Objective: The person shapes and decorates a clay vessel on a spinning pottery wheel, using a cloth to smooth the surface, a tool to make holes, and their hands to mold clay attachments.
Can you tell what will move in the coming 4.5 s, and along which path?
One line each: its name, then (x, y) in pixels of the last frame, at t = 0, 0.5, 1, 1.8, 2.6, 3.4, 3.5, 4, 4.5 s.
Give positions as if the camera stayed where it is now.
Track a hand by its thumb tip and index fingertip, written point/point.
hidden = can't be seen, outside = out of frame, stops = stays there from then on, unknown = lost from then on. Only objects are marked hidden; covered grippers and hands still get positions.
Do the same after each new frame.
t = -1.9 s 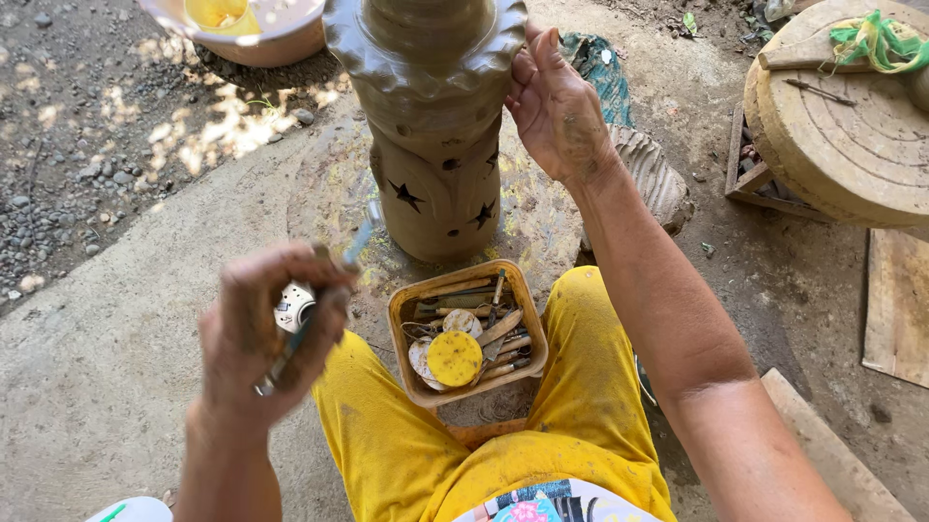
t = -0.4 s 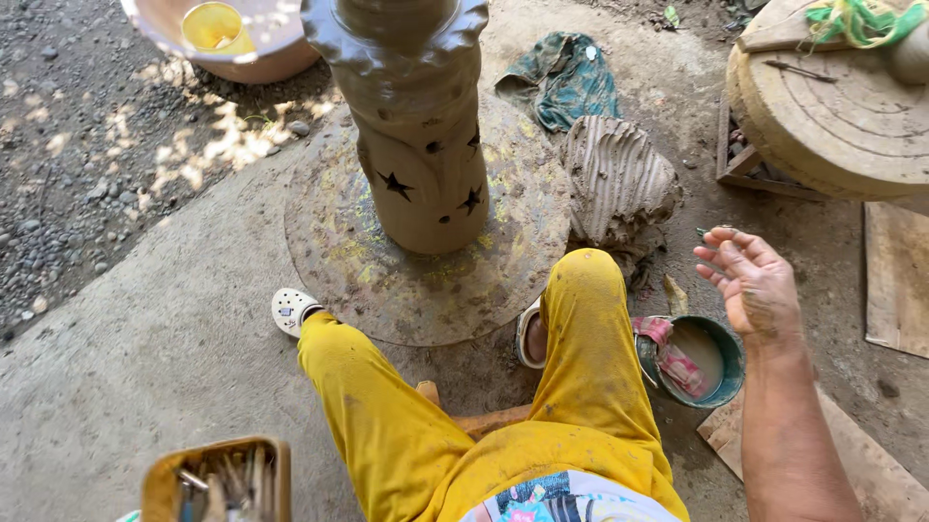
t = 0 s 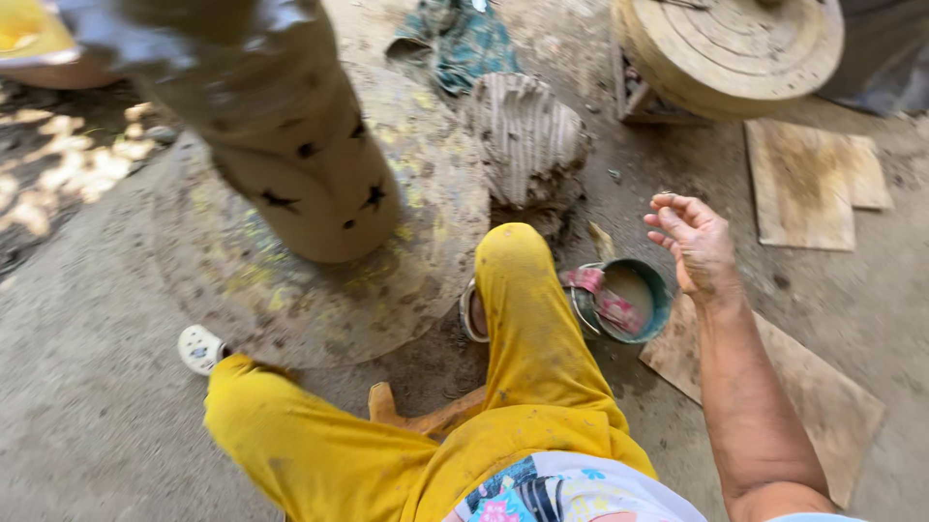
small piece of clay: hidden hidden hidden (515, 252) (438, 321) (436, 328) (419, 333) (390, 360) hidden
left hand: (212, 425)/(200, 404) (283, 378)/(274, 362) (391, 419)/(386, 401) (436, 362)/(427, 329) (443, 347)/(428, 317) (433, 346)/(423, 321) (422, 343)/(411, 318) (398, 355)/(391, 339) (402, 397)/(406, 385)
right hand: (663, 212)/(659, 202) (533, 219)/(532, 212) (503, 188)/(500, 186) (517, 245)/(518, 232) (449, 324)/(445, 300) (443, 323)/(434, 298) (440, 325)/(427, 296) (559, 211)/(558, 198) (581, 169)/(585, 157)

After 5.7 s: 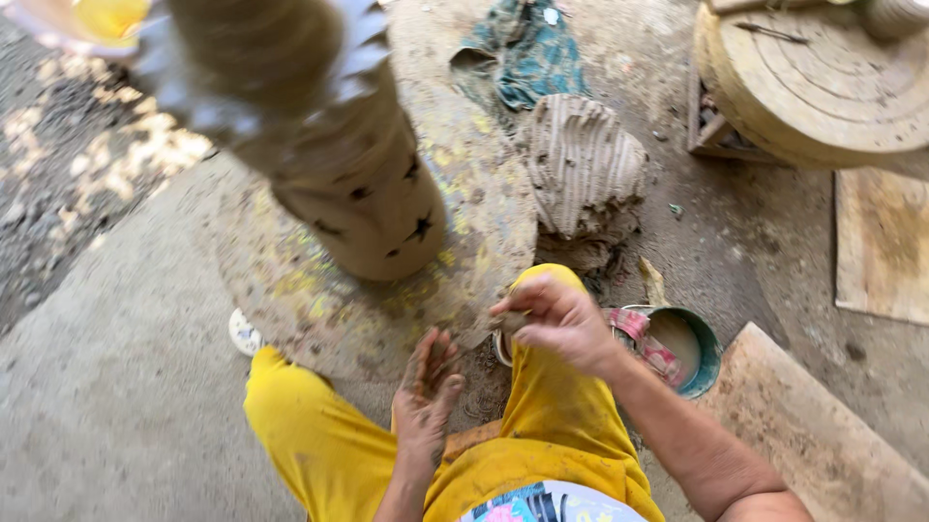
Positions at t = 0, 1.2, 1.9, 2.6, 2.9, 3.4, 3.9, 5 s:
small piece of clay: (440, 362) (448, 369) (442, 368) (440, 364) (431, 362) (457, 417) (474, 457) (479, 476)
left hand: (459, 379)/(433, 336) (448, 394)/(442, 360) (432, 391)/(428, 366) (436, 389)/(421, 350) (425, 386)/(420, 353) (467, 436)/(461, 407) (470, 482)/(458, 447) (483, 502)/(456, 464)
right hand: (525, 327)/(519, 300) (461, 376)/(457, 359) (454, 381)/(445, 353) (451, 371)/(445, 343) (460, 359)/(449, 354) (483, 409)/(475, 390) (492, 470)/(486, 441) (499, 483)/(500, 465)

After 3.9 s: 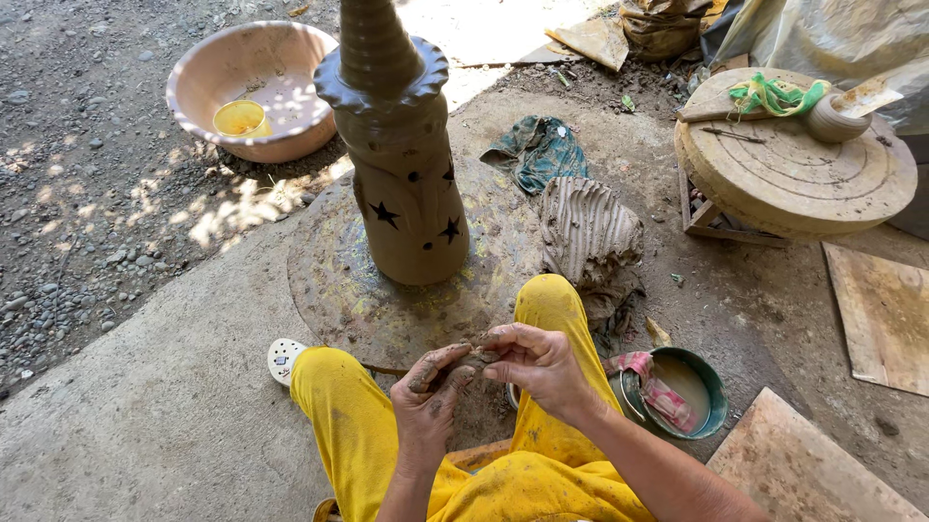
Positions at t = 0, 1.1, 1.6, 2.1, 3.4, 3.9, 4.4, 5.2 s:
left hand: (472, 375)/(464, 346) (482, 382)/(462, 343) (471, 387)/(461, 355) (460, 381)/(443, 343) (482, 398)/(459, 353) (475, 384)/(458, 348) (478, 400)/(459, 351) (487, 408)/(463, 357)

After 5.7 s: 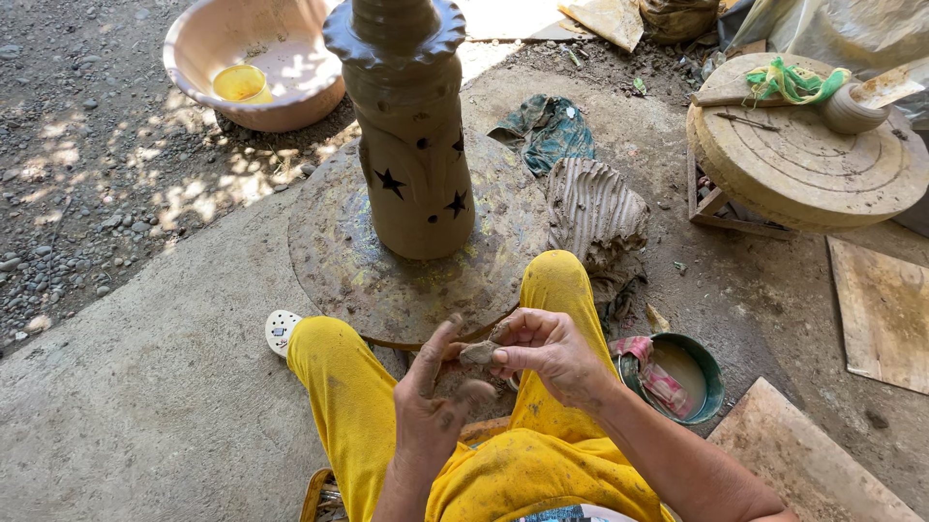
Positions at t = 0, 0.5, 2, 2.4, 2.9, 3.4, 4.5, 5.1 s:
round paint-speckled pottery wheel: (418, 229) (418, 229) (418, 229) (411, 225) (408, 227) (407, 189) stops
small piece of clay: (478, 352) (479, 352) (514, 289) (488, 194) (442, 127) stops
left hand: (487, 392)/(456, 333) (480, 379)/(460, 333) (485, 387)/(439, 334) (474, 400)/(459, 345) (472, 389)/(476, 351) (394, 231)/(367, 205) (318, 127)/(343, 131) (322, 129)/(346, 135)
right hand: (502, 356)/(496, 341) (490, 371)/(486, 342) (522, 301)/(516, 275) (483, 212)/(490, 190) (437, 140)/(448, 123) (446, 136)/(455, 118) (436, 126)/(449, 110) (438, 134)/(442, 118)

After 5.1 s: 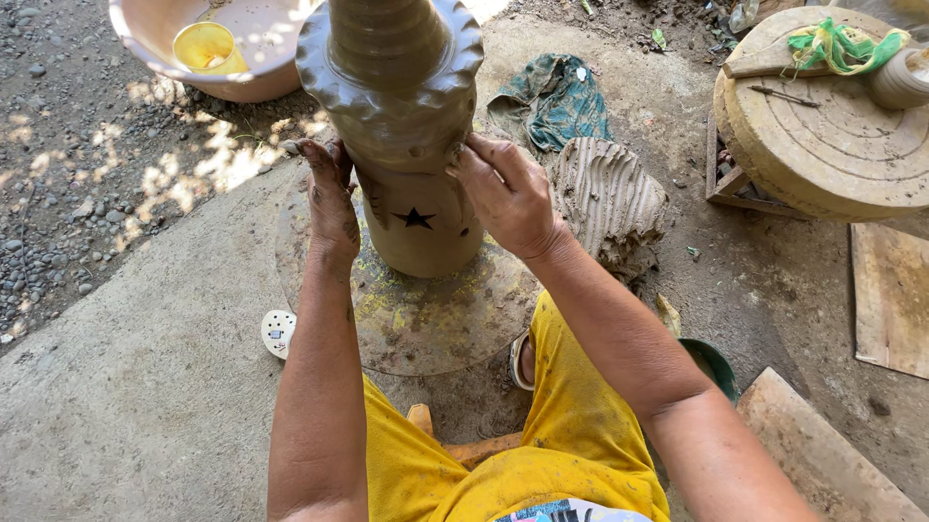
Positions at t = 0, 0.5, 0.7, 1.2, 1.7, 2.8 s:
small piece of clay: (460, 157) (461, 154) (454, 158) (458, 153) (454, 155) (443, 169)
left hand: (301, 152)/(331, 135) (302, 151)/(332, 126) (296, 157)/(299, 129) (330, 153)/(354, 135) (330, 158)/(328, 128) (364, 186)/(300, 150)
right hand: (453, 166)/(459, 151) (434, 170)/(465, 142) (445, 179)/(469, 144) (450, 163)/(471, 142) (442, 163)/(464, 145) (462, 176)/(524, 83)

